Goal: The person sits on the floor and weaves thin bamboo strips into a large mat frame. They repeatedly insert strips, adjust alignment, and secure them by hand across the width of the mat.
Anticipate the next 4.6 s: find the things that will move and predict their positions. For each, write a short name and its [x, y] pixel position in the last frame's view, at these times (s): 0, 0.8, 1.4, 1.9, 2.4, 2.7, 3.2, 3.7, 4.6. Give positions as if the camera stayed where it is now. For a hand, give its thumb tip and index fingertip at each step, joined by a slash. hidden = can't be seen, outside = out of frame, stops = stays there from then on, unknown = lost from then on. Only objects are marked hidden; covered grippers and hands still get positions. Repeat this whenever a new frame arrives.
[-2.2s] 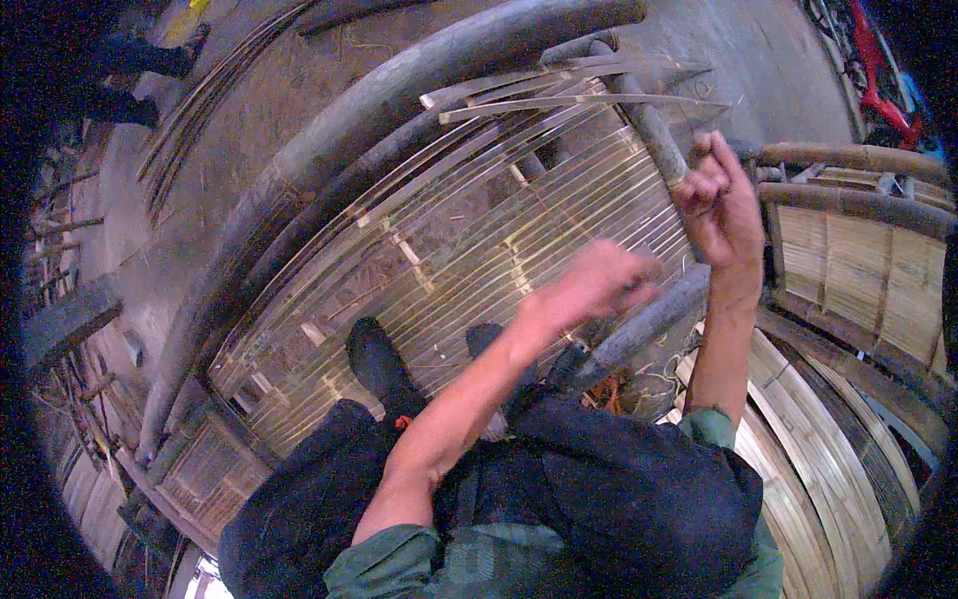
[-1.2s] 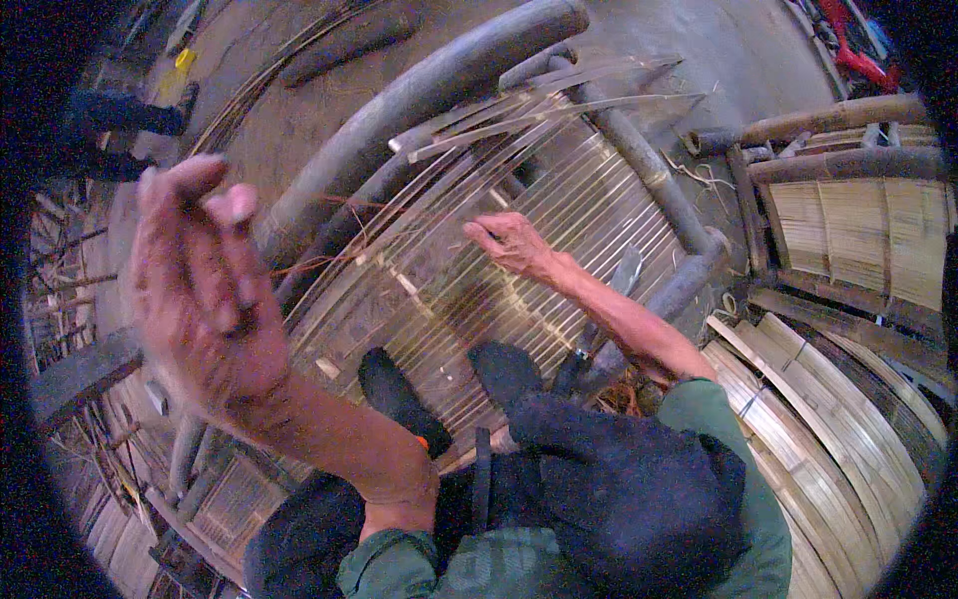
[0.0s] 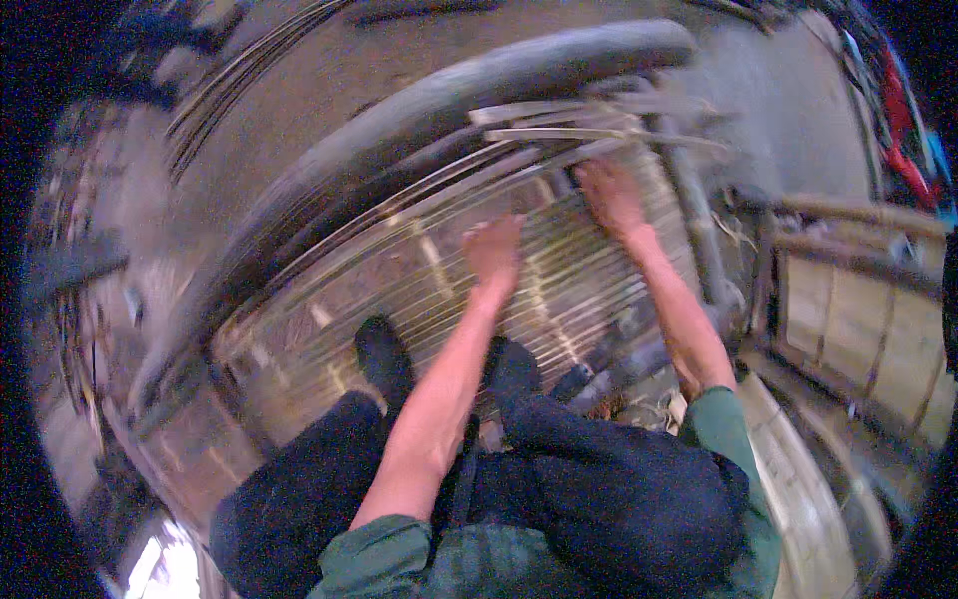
long thin bamboo slat: [374, 262] [352, 271] [340, 280] [333, 303] [359, 301] [360, 300] [356, 297] [405, 280] [387, 276]
left hand: [517, 233]/[513, 224] [528, 232]/[523, 226] [476, 262]/[472, 237] [290, 389]/[275, 368] [320, 339]/[305, 330] [314, 343]/[302, 334] [307, 340]/[296, 332] [307, 332]/[307, 317] [522, 205]/[515, 217]
right hand: [584, 182]/[584, 172] [617, 192]/[613, 182] [542, 186]/[543, 178] [587, 184]/[580, 167] [600, 171]/[605, 163] [581, 172]/[593, 173] [575, 175]/[587, 178] [567, 181]/[576, 186] [573, 224]/[589, 206]

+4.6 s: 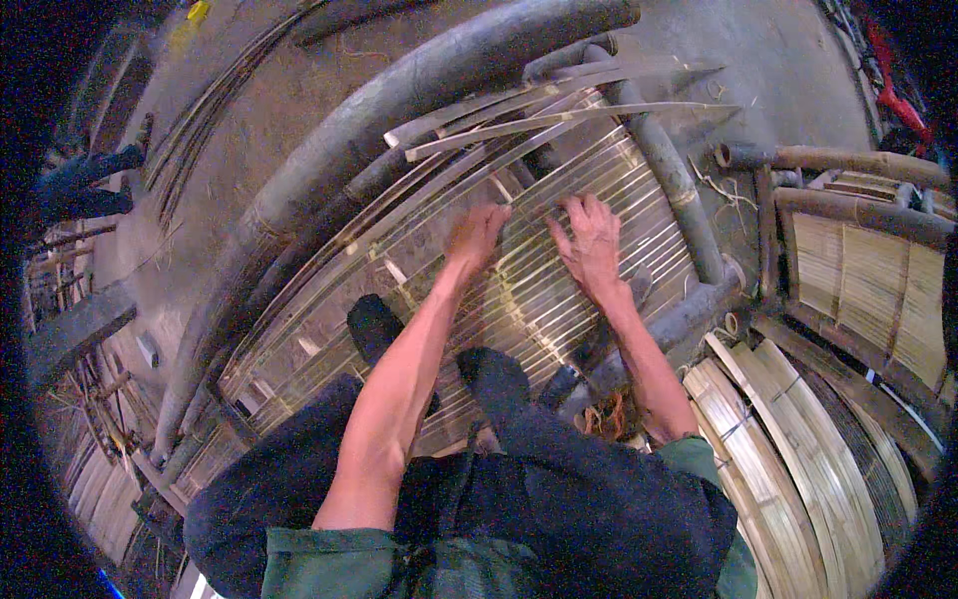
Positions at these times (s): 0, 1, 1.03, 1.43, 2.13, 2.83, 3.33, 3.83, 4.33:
thin orange-brown binding strand: [516, 225] [570, 194] [569, 172] [670, 170] [509, 212] [539, 203] [575, 184] [492, 209] [527, 200]
left hand: [504, 208]/[501, 220] [513, 201]/[502, 206] [510, 202]/[503, 207] [510, 208]/[502, 211] [495, 198]/[495, 197] [504, 192]/[523, 198] [511, 200]/[508, 211] [483, 227]/[477, 233] [474, 213]/[465, 211]
right hand: [556, 222]/[570, 201] [713, 111]/[715, 70] [705, 108]/[709, 65] [882, 151]/[864, 116] [498, 202]/[507, 207] [570, 218]/[572, 216] [673, 163]/[669, 145] [502, 181]/[498, 193] [582, 162]/[576, 182]

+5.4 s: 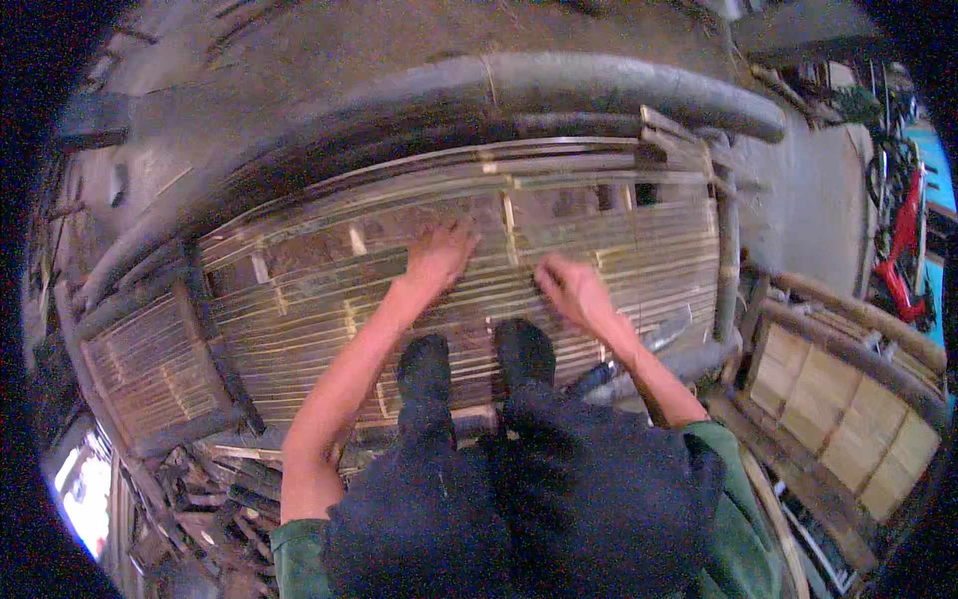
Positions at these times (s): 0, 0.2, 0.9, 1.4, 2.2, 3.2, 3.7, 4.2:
thin orange-brown binding strand: [525, 264] [540, 248] [549, 265] [627, 226] [497, 221] [545, 205] [483, 179] [509, 241]
left hand: [477, 242]/[468, 224] [482, 239]/[476, 242] [487, 241]/[484, 224] [519, 220]/[505, 202] [491, 208]/[488, 209] [511, 228]/[508, 220] [477, 195]/[476, 195] [462, 207]/[460, 204]
right hand: [540, 281]/[545, 272] [552, 253]/[558, 241] [585, 295]/[582, 284] [761, 236]/[762, 209] [498, 211]/[489, 225] [629, 185]/[588, 204] [522, 208]/[525, 213] [518, 199]/[507, 210]

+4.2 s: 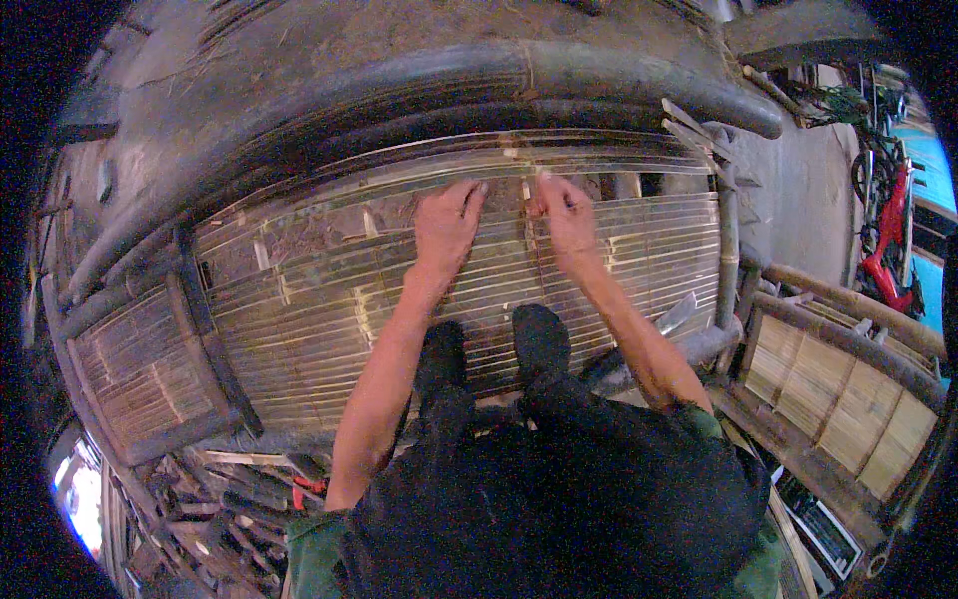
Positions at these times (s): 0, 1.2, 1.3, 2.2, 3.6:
thin orange-brown binding strand: hidden [402, 221] [407, 229] [424, 244] [443, 203]
left hand: [483, 189]/[480, 186] [369, 244]/[363, 236] [369, 247]/[362, 240] [369, 240]/[361, 234] [424, 253]/[417, 238]
right hand: [539, 182]/[527, 194] [410, 251]/[420, 237] [413, 258]/[423, 248] [461, 242]/[465, 250] [559, 127]/[533, 134]

